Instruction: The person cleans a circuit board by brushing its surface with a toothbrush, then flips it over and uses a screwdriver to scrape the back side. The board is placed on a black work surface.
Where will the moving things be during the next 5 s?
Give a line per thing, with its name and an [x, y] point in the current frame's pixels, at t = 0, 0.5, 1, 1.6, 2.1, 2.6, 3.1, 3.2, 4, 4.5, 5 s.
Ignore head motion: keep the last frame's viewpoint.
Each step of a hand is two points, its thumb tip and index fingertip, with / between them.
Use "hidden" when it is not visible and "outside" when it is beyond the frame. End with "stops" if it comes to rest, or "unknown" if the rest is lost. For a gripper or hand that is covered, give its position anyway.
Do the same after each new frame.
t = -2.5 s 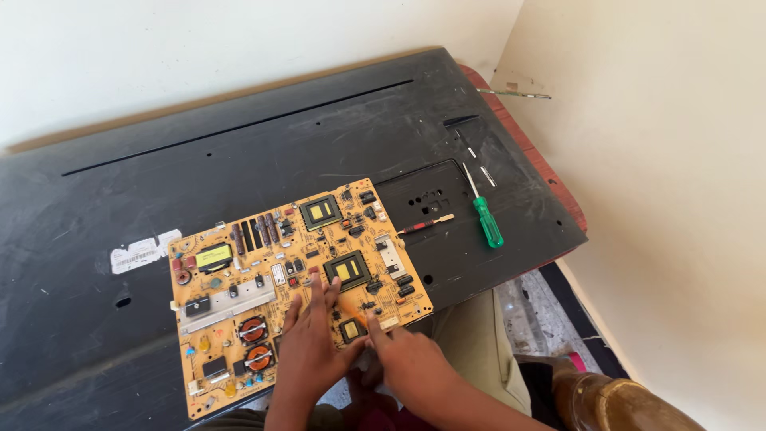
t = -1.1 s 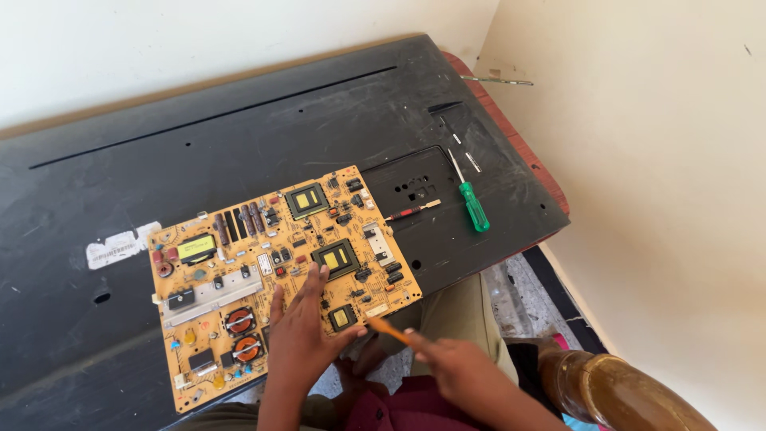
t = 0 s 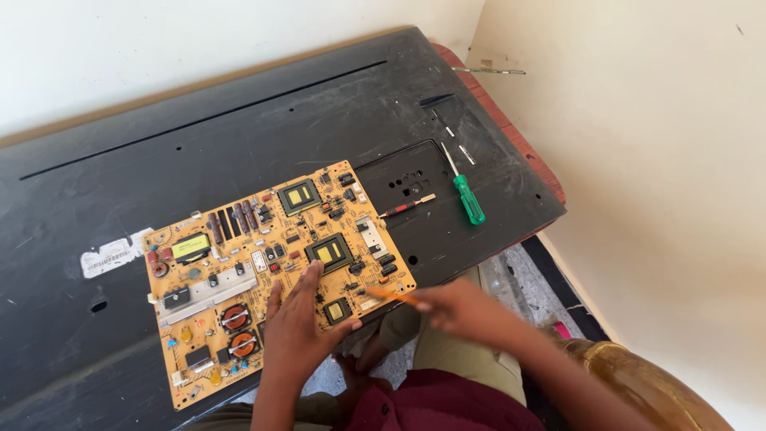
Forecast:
yellow circuit board: [270, 279] [275, 279] [276, 277] [271, 281] [271, 283] [279, 287] [271, 288] [275, 293] [292, 266] stops
orange toothbrush: [400, 298] [396, 291] [402, 299] [426, 298] [398, 251] [408, 228] [380, 276] [372, 303] [371, 335] [367, 332] [358, 306]
left hand: [360, 324]/[315, 260] [360, 325]/[316, 260] [362, 321]/[316, 261] [362, 323]/[315, 259] [360, 324]/[315, 261] [339, 301]/[304, 287] [275, 343]/[224, 337] [258, 330]/[217, 324] [225, 281]/[219, 274] [329, 375]/[262, 303] [324, 370]/[239, 307]
right hand: [439, 321]/[408, 295] [418, 289]/[410, 289] [419, 309]/[419, 307] [450, 326]/[437, 304] [419, 278]/[398, 238] [403, 248]/[406, 221] [390, 290]/[395, 285] [386, 316]/[392, 311] [394, 357]/[380, 315] [409, 339]/[383, 328] [391, 306]/[370, 298]

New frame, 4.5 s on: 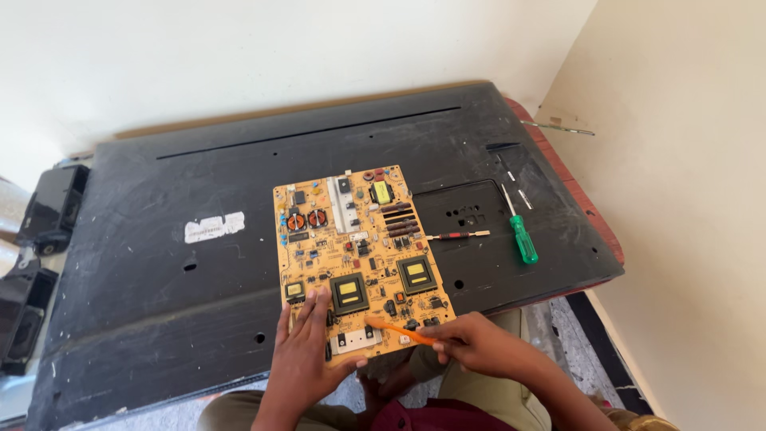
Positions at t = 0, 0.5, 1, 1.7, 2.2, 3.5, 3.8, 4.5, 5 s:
orange toothbrush: [407, 334] [403, 307] [352, 300] [354, 261] [319, 255] [327, 310] [336, 327] [352, 336] [355, 331]
left hand: [370, 363]/[323, 285] [365, 358]/[304, 286] [350, 334]/[281, 276] [339, 354]/[279, 293] [341, 359]/[265, 288] [338, 355]/[269, 282] [336, 356]/[271, 282] [343, 362]/[275, 282] [339, 370]/[278, 280]
right hand: [446, 348]/[423, 334] [433, 313]/[415, 303] [392, 299]/[372, 295] [378, 269]/[369, 268] [346, 267]/[334, 268] [361, 309]/[347, 311] [358, 327]/[354, 332] [388, 335]/[372, 330] [399, 329]/[380, 326]

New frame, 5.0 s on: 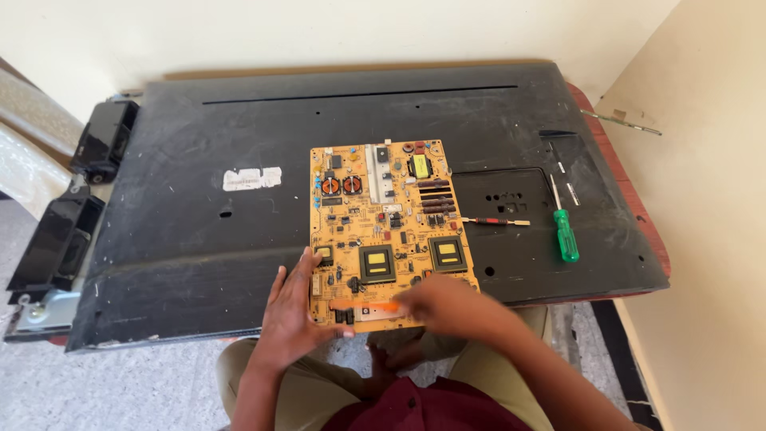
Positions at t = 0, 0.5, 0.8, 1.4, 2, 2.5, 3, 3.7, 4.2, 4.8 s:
orange toothbrush: [376, 305] [364, 295] [371, 306] [436, 332] [474, 293] [454, 311] [433, 279] [421, 227] [366, 218] [422, 218]
left hand: [356, 340]/[306, 244] [350, 349]/[318, 251] [352, 346]/[316, 250] [355, 342]/[313, 247] [331, 335]/[330, 263] [377, 317]/[360, 241] [407, 326]/[382, 230] [381, 295]/[368, 257] [394, 301]/[374, 304] [387, 292]/[376, 289]
right hand: [420, 310]/[401, 304] [391, 305]/[379, 299] [407, 325]/[408, 313] [468, 334]/[454, 321] [506, 317]/[490, 295] [490, 315]/[471, 307] [457, 281]/[444, 273] [437, 233]/[441, 241] [389, 218]/[380, 221] [448, 220]/[447, 222]

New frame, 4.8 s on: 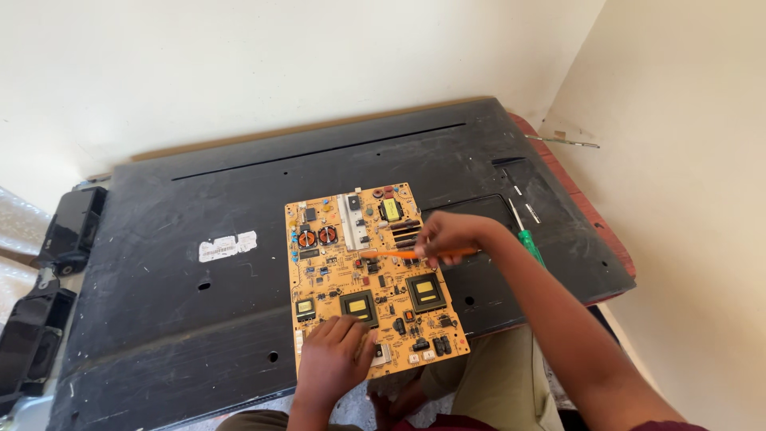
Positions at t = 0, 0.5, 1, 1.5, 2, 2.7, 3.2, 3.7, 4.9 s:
orange toothbrush: [401, 254] [439, 313] [410, 340] [418, 324] [467, 324] [470, 345] [487, 339] [487, 343] [465, 344]
left hand: [375, 332]/[365, 331] [373, 330]/[364, 293] [337, 313]/[345, 277] [341, 311]/[345, 280] [354, 313]/[351, 288] [373, 320]/[368, 293] stops
right hand: [425, 252]/[425, 254] [465, 302]/[460, 307] [439, 328]/[440, 330] [440, 323]/[455, 325] [494, 328]/[513, 336] [500, 392]/[469, 360] [506, 377]/[491, 349] [513, 382]/[504, 358] [509, 363]/[494, 344]

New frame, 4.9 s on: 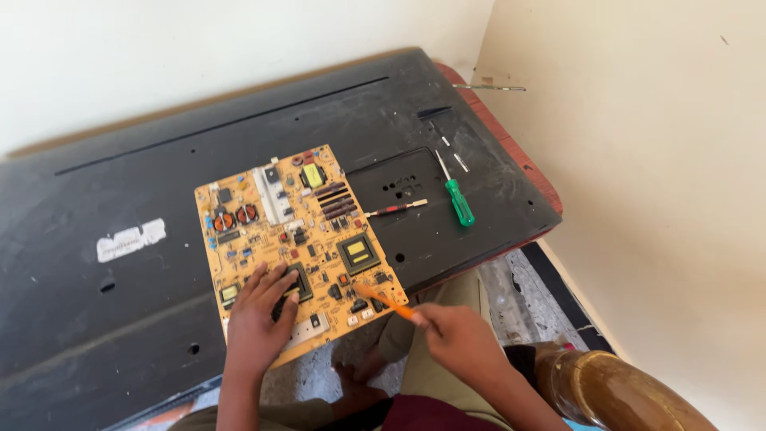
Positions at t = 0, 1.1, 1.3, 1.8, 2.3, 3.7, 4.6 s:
orange toothbrush: [397, 308] [382, 246] [383, 245] [362, 248] [345, 263] [334, 236] [303, 185]
right hand: [440, 319]/[426, 303] [409, 274]/[396, 249] [402, 273]/[392, 249] [376, 268]/[363, 255] [363, 275]/[353, 261] [355, 240]/[348, 231] [321, 191]/[318, 189]

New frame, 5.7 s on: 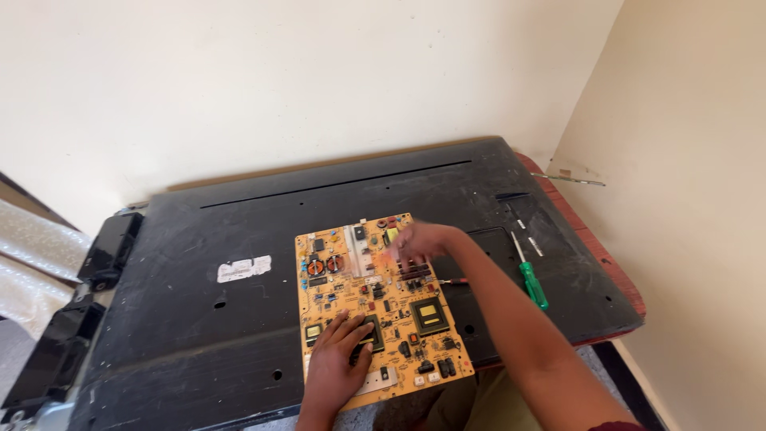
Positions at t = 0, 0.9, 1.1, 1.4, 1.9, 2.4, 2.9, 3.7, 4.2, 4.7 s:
orange toothbrush: [381, 257] [345, 244] [340, 237] [344, 252] [376, 297] [343, 268] [403, 283] [477, 384] [453, 368] [416, 260]
left hand: [369, 346]/[370, 326] [370, 347]/[370, 327] [368, 348]/[370, 329] [366, 347]/[368, 329] [380, 387]/[370, 365] [379, 398]/[368, 372] [380, 394]/[364, 369] [389, 349]/[376, 325] stops
right hand: [397, 258]/[391, 257] [364, 255]/[355, 252] [354, 265]/[343, 255] [354, 256]/[347, 253] [396, 280]/[388, 281] [369, 269]/[362, 271] [434, 274]/[423, 273] [510, 399]/[506, 400] [478, 394]/[471, 371] [436, 255]/[435, 258]

